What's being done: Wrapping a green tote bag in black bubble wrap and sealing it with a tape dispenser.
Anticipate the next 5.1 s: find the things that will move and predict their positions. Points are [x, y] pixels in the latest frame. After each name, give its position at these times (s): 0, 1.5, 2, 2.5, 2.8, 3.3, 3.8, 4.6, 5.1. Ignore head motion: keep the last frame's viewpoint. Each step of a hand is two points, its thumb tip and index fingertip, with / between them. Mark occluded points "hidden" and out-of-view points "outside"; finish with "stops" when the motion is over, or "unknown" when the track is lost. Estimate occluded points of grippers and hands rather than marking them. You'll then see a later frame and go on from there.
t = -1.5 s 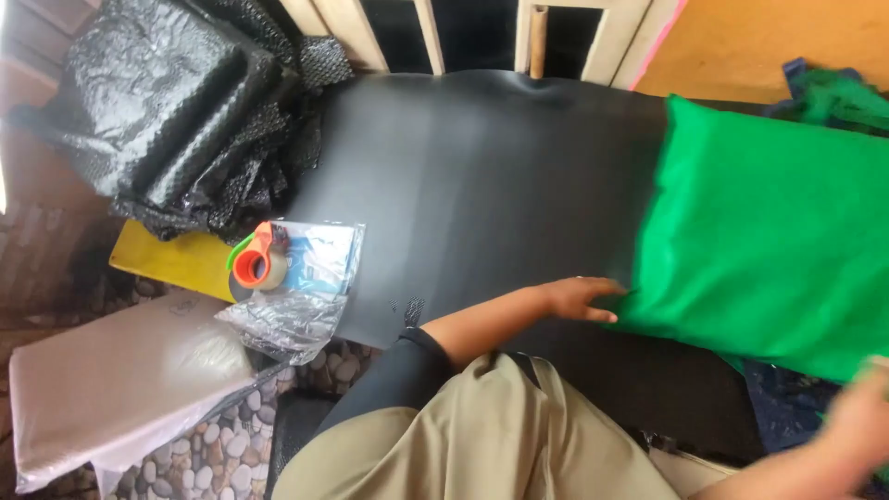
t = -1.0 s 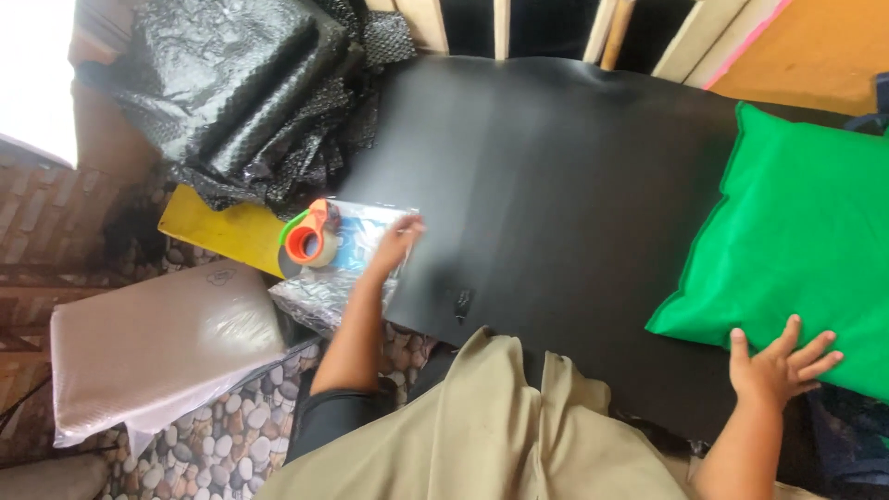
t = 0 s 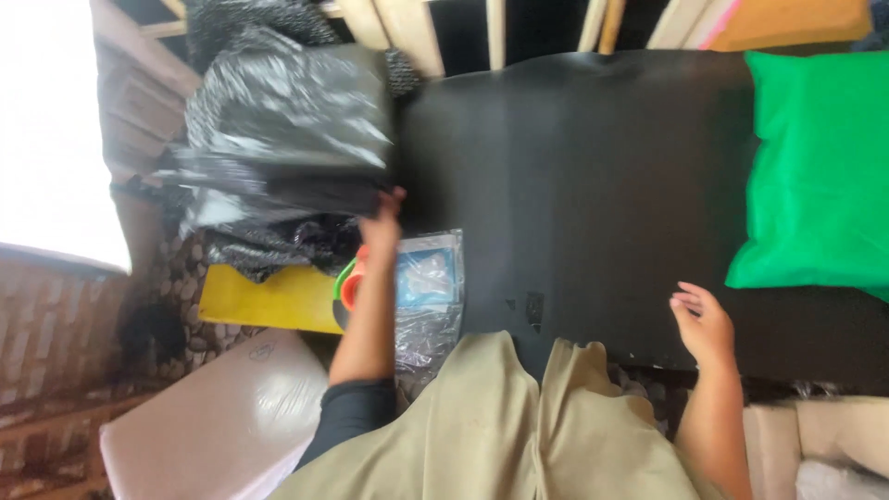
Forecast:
black bubble wrap sheet: [292, 132] [537, 181] [517, 177] [522, 177] [514, 186] [551, 201] [574, 188] [485, 186] [509, 199]
left hand: [372, 202]/[379, 200] [454, 254]/[464, 261] [436, 195]/[425, 192] [529, 297]/[500, 262] [479, 263]/[481, 259] [365, 249]/[361, 247] [440, 206]/[450, 183] [226, 222]/[204, 213] [297, 225]/[272, 216]
right hand: [677, 301]/[682, 284] [664, 270]/[732, 243] [604, 327]/[586, 301] [578, 292]/[574, 272] [621, 232]/[622, 231] [705, 325]/[707, 328] [633, 297]/[655, 269] [665, 300]/[701, 284] [767, 269]/[784, 285]

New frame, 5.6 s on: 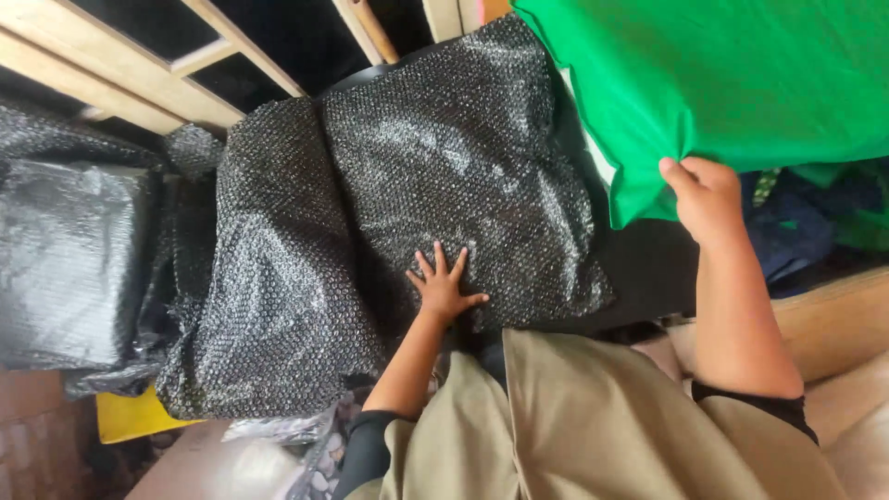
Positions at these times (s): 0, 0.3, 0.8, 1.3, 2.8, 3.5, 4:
green tote bag: [729, 76] [749, 87] [691, 124] [632, 149] [588, 171] [601, 174] [601, 174]
black bubble wrap sheet: [382, 229] [380, 230] [379, 228] [367, 236] [318, 266] [288, 274] [300, 266]
left hand: [488, 302]/[466, 249] [559, 263]/[543, 219] [425, 280]/[407, 249] [334, 301]/[325, 294] [124, 381]/[47, 383] outside outside
right hand: [667, 170]/[668, 181] [617, 227]/[617, 239] [550, 276]/[562, 291] [555, 275]/[567, 293] [566, 259]/[571, 277] [464, 307]/[474, 273] [444, 300]/[451, 265]

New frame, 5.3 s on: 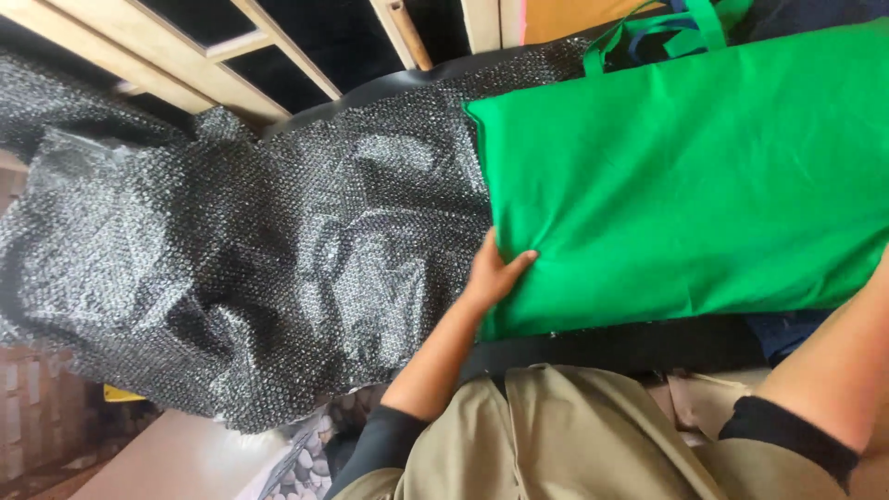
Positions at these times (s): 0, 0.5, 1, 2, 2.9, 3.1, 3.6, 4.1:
green tote bag: [688, 187] [393, 238] [398, 230] [590, 213] [472, 227] [470, 223] [494, 215] [494, 215]
black bubble wrap sheet: [333, 250] [333, 250] [188, 261] [266, 241] [266, 241] [266, 241] [271, 234] [260, 256]
left hand: [529, 255]/[505, 226] [276, 305]/[244, 286] [299, 309]/[250, 292] [446, 252]/[396, 239] [338, 270]/[311, 251] [325, 275]/[307, 256] [255, 318]/[205, 316] [209, 323]/[204, 321]

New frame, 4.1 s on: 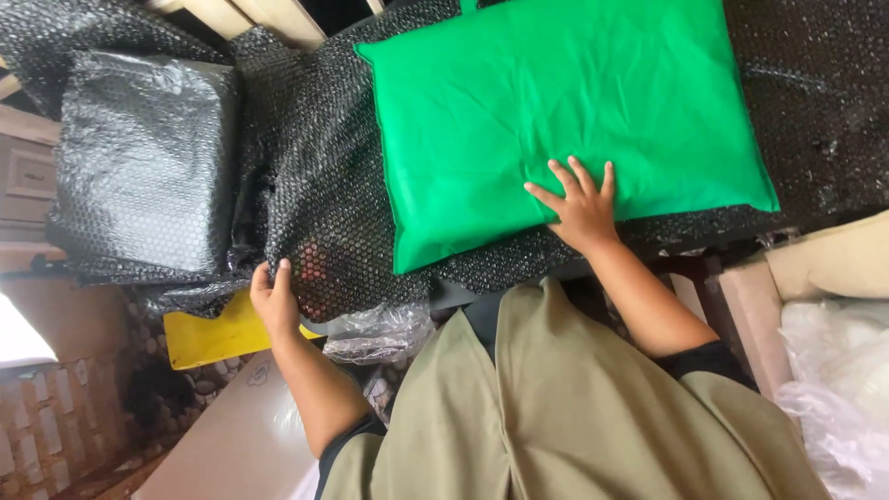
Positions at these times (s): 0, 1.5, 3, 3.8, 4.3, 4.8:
black bubble wrap sheet: [333, 181] [416, 165] [433, 140] [445, 145] [438, 115] outside
left hand: [290, 259]/[283, 259] [356, 154]/[361, 161] [434, 222]/[397, 188] [463, 227]/[405, 180] [511, 201]/[478, 149] [503, 200]/[467, 151]
right hand: [550, 219]/[524, 187] [480, 223]/[470, 199] [540, 239]/[510, 206] [578, 204]/[573, 160] [642, 170]/[640, 142] outside

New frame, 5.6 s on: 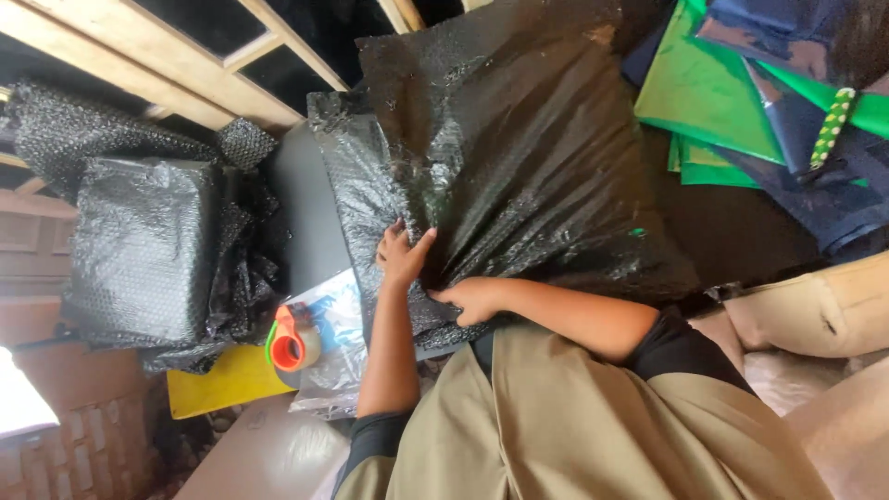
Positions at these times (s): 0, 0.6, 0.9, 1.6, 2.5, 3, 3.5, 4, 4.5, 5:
black bubble wrap sheet: [507, 174] [510, 179] [504, 176] [491, 161] [495, 164] [495, 173] stops
orange tape dispenser: [292, 343] [292, 343] [292, 343] [292, 343] [292, 343] [290, 337] [336, 324] [416, 309] [424, 303] [434, 296]
left hand: [424, 230]/[413, 227] [420, 240]/[413, 239] [418, 244]/[418, 221] [415, 234]/[416, 211] [369, 320]/[355, 307] [321, 342]/[264, 344] [358, 343]/[311, 321] [445, 355]/[399, 284] [455, 337]/[398, 282] [438, 317]/[437, 334]
right hand: [462, 323]/[433, 298] [446, 345]/[439, 318] [524, 295]/[522, 293] [616, 200]/[653, 174] [584, 188]/[616, 142] [443, 288]/[429, 252] [460, 258]/[452, 247] [417, 290]/[431, 258] [428, 280]/[438, 272] [442, 264]/[451, 267]

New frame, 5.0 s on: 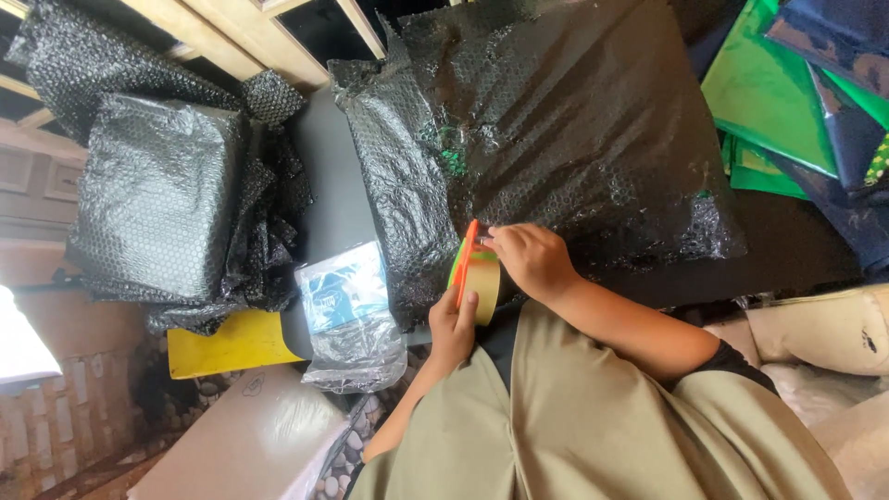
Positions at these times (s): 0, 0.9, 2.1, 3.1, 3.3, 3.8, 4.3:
orange tape dispenser: [474, 272] [493, 287] [482, 314] [316, 293] stops
strip of clear tape: hidden hidden [518, 294] [471, 153] [471, 81] [474, 91] [439, 120]
left hand: [471, 295]/[466, 312] [500, 332]/[483, 315] [485, 354]/[475, 342] [348, 292]/[324, 295] [364, 249]/[348, 238] [449, 186]/[440, 152] [433, 168]/[422, 150]
right hand: [488, 240]/[498, 244] [536, 248]/[548, 254] [505, 273]/[517, 283] [489, 174]/[497, 158] [462, 156]/[496, 89] [460, 143]/[485, 89] [449, 157]/[458, 112]

